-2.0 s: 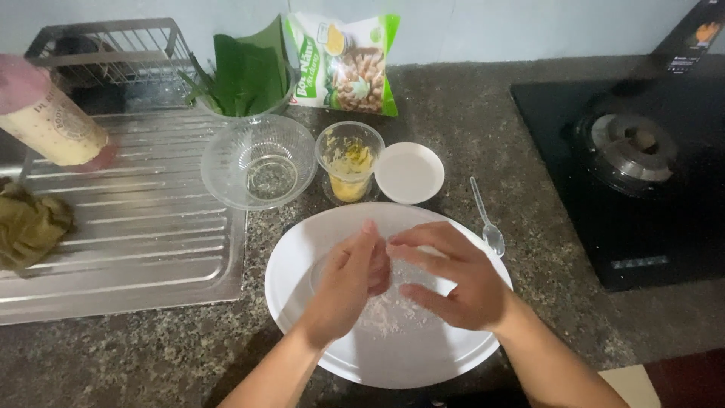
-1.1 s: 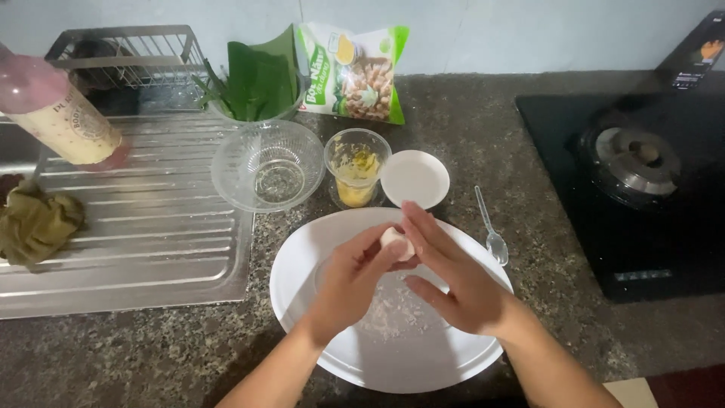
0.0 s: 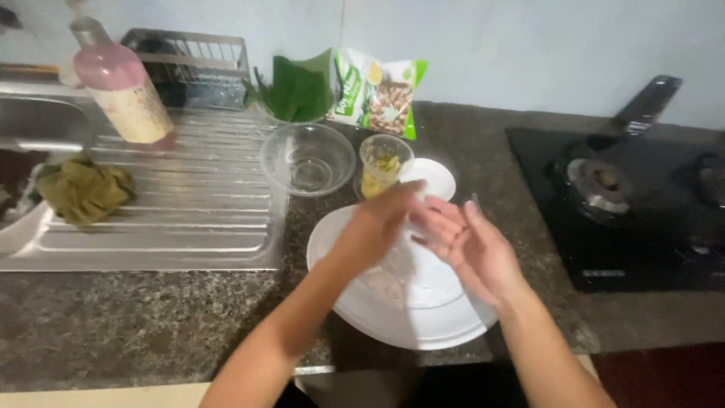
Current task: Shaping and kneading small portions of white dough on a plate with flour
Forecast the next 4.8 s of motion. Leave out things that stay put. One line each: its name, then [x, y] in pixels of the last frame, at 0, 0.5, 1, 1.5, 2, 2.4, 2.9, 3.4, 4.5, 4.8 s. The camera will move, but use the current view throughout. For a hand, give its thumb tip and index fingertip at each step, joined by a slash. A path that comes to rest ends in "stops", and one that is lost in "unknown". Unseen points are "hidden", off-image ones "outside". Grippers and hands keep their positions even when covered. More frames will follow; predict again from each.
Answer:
small piece of white dough: [429, 221] [396, 219] [383, 236] [379, 222] hidden hidden hidden hidden hidden hidden
left hand: [407, 209]/[422, 182] [388, 197]/[415, 207] [380, 195]/[400, 230] [363, 188]/[399, 194] [383, 201]/[397, 198] [383, 196]/[386, 239] [349, 196]/[394, 178] [330, 186]/[375, 172] [401, 223]/[408, 195] [356, 183]/[366, 227]
right hand: [466, 204]/[427, 198] [386, 226]/[384, 211] [380, 256]/[377, 221] [379, 244]/[373, 209] [416, 254]/[411, 221] [387, 252]/[385, 218] [347, 248]/[359, 197] [346, 259]/[353, 214] [453, 208]/[378, 201] [472, 220]/[420, 238]

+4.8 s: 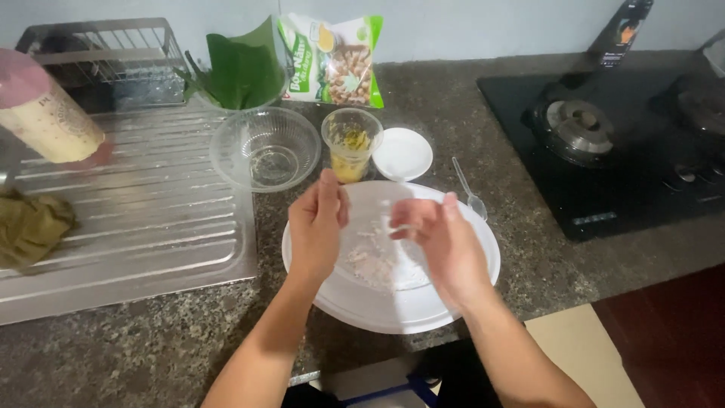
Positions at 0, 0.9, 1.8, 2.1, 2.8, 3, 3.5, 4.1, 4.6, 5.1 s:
small piece of white dough: hidden hidden hidden hidden hidden hidden [417, 211] [426, 198] [414, 203] [417, 199]
left hand: [324, 173]/[344, 219] [402, 237]/[417, 188] [440, 217]/[449, 189] [455, 234]/[455, 182] [409, 207]/[422, 187] [372, 180]/[389, 192] [412, 211]/[413, 201] [429, 219]/[428, 173] [404, 203]/[417, 190] [422, 207]/[422, 164]
right hand: [458, 195]/[405, 223] [416, 198]/[384, 183] [495, 130]/[478, 190] [481, 155]/[420, 155] [458, 178]/[396, 182] [437, 192]/[415, 181] [414, 231]/[407, 191] [429, 197]/[410, 190] [431, 194]/[411, 217] [427, 199]/[407, 205]

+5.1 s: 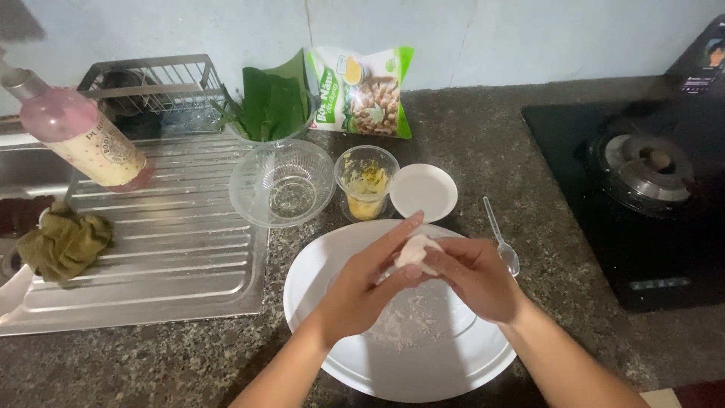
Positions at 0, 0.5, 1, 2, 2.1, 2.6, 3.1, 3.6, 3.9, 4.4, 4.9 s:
left hand: [416, 269]/[422, 218] [423, 281]/[426, 227] [425, 276]/[435, 237] [436, 284]/[430, 233] [424, 272]/[425, 234] [400, 268]/[427, 244] [409, 261]/[412, 217] [413, 275]/[418, 220] [414, 259]/[413, 229] [402, 255]/[406, 238] [413, 257]/[422, 238]
right hand: [431, 253]/[410, 256] [436, 247]/[408, 251] [426, 253]/[404, 260] [430, 244]/[426, 268] [432, 247]/[402, 259] [427, 263]/[396, 258] [427, 256]/[406, 253] [412, 256]/[407, 234] [420, 268]/[409, 246] [426, 275]/[430, 244] [408, 278]/[410, 232]

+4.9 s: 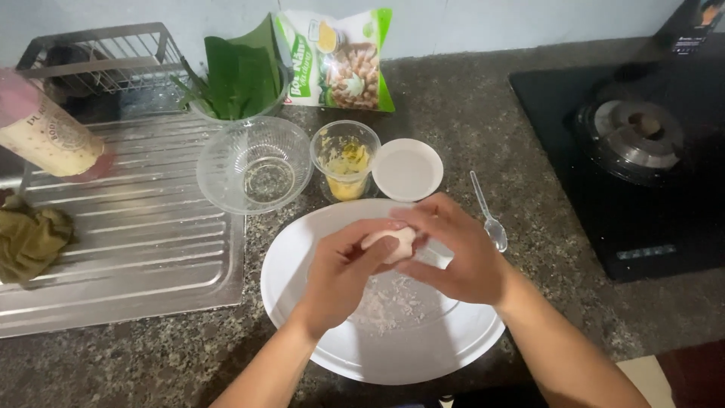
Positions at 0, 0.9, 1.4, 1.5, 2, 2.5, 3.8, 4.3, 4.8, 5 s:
small piece of white dough: [391, 244] [425, 241] [402, 245] [401, 244] [404, 257] [387, 237] [414, 242] [400, 254] [409, 243] [405, 246]
left hand: [397, 241]/[406, 220] [402, 244]/[422, 218] [399, 248]/[414, 233] [397, 249]/[411, 234] [399, 244]/[420, 241] [390, 240]/[401, 210] [406, 261]/[410, 242] [409, 265]/[411, 229] [393, 265]/[408, 227] [391, 256]/[404, 208]
right hand: [392, 263]/[393, 214] [427, 235]/[410, 222] [427, 255]/[400, 205] [419, 261]/[402, 207] [413, 247]/[392, 239] [398, 260]/[385, 214] [419, 250]/[393, 249] [413, 241]/[392, 248] [422, 238]/[401, 226] [416, 244]/[398, 228]

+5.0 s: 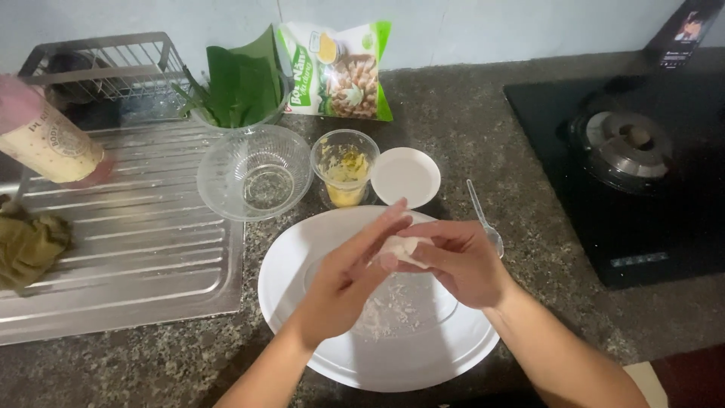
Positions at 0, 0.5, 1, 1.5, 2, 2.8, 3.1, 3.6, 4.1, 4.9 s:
left hand: [391, 260]/[404, 213] [386, 255]/[403, 227] [389, 256]/[406, 230] [396, 264]/[391, 203] [410, 262]/[402, 207] [409, 276]/[406, 209] [419, 275]/[416, 225] [378, 258]/[406, 247] [411, 273]/[408, 215] [409, 267]/[404, 218]
right hand: [415, 249]/[396, 233] [410, 279]/[390, 244] [414, 250]/[390, 243] [414, 246]/[403, 236] [443, 246]/[405, 190] [409, 254]/[395, 281] [409, 243]/[404, 259] [418, 250]/[389, 263] [411, 248]/[398, 236] [417, 249]/[406, 230]

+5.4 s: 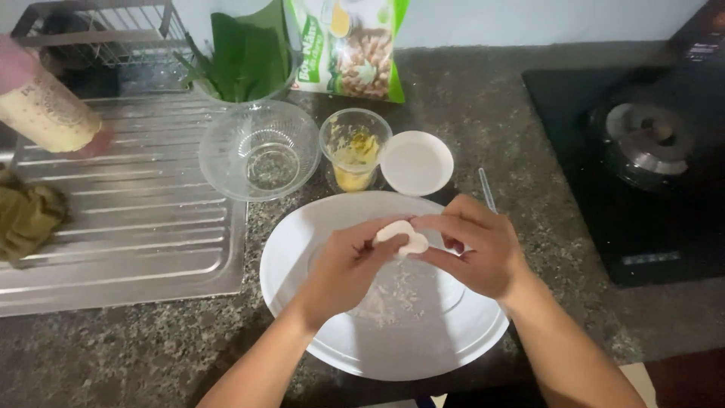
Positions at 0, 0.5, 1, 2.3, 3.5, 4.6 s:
small piece of white dough: [401, 238] [396, 240] [411, 238] [366, 238] [343, 296] [361, 294]
left hand: [403, 238]/[409, 218] [407, 237]/[422, 227] [395, 227]/[413, 193] [361, 203]/[376, 269] [319, 235]/[321, 236] [325, 238]/[332, 237]
right hand: [417, 248]/[414, 220] [407, 283]/[404, 218] [410, 251]/[403, 219] [360, 294]/[351, 260] [347, 337]/[338, 315] [361, 308]/[345, 280]

